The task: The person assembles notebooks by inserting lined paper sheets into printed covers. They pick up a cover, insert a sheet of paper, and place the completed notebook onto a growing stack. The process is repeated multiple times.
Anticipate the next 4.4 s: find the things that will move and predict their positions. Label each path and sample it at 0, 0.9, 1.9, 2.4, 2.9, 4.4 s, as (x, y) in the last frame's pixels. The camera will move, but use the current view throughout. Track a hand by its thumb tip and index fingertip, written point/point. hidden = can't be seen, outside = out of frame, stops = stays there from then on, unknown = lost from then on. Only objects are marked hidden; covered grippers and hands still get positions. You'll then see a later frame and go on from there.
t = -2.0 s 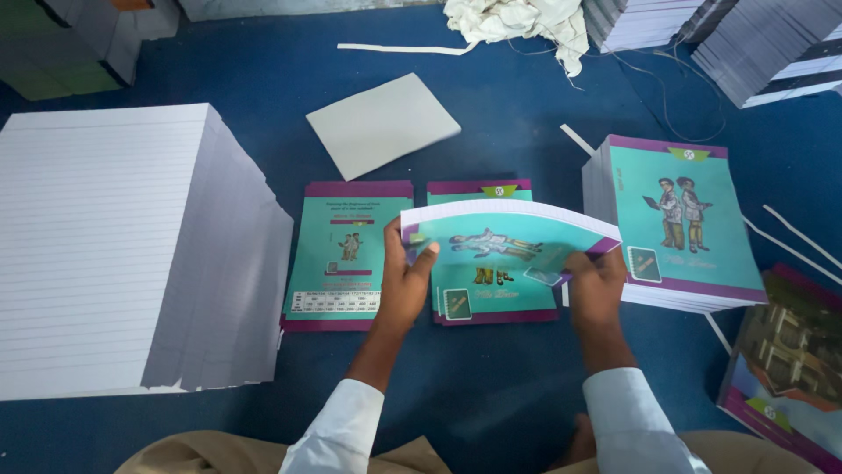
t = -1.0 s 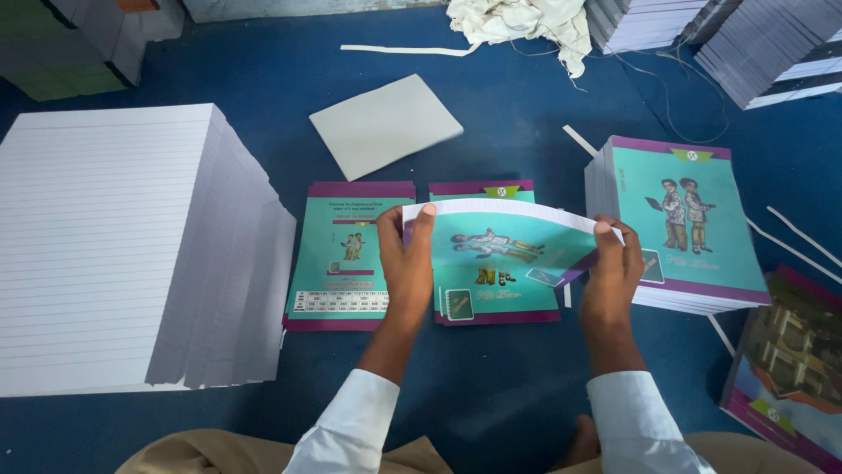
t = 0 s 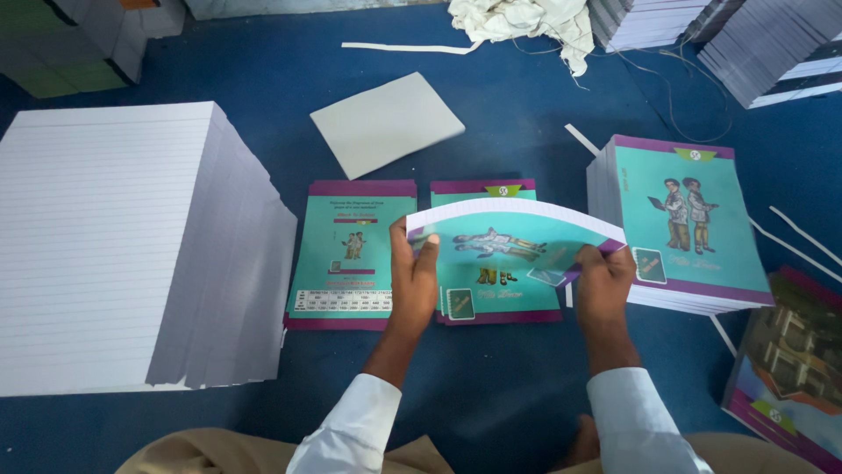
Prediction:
teal and purple notebook with lined pages: (510, 244) (510, 248) (506, 250) (519, 229) (555, 212) (668, 209)
left hand: (434, 237)/(421, 219) (436, 239)/(426, 217) (440, 237)/(430, 218) (410, 229)/(388, 214) (489, 267)/(486, 247) (605, 236)/(595, 222)
right hand: (584, 250)/(583, 244) (617, 233)/(625, 196) (518, 236)/(506, 219) (539, 214)/(537, 195) (598, 204)/(590, 195) (705, 214)/(694, 216)

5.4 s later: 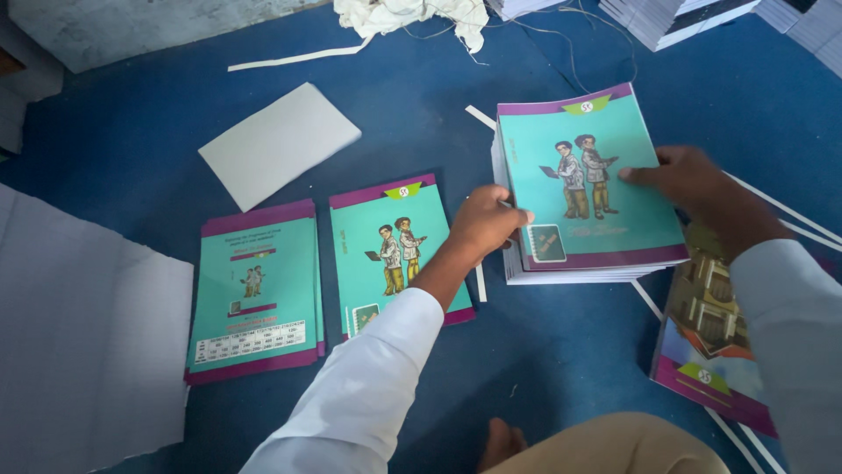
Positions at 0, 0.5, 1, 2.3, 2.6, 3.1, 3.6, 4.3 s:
left hand: (532, 214)/(523, 211) (529, 213)/(520, 207) (528, 209)/(517, 217) (550, 172)/(515, 192) (497, 191)/(490, 212) (485, 223)/(484, 235) (524, 215)/(527, 225) (549, 214)/(529, 234)
right hand: (620, 177)/(640, 174) (617, 180)/(643, 178) (620, 177)/(642, 178) (649, 133)/(631, 166) (635, 163)/(652, 157) (547, 280)/(548, 279) (539, 269)/(540, 271) (551, 274)/(556, 272)

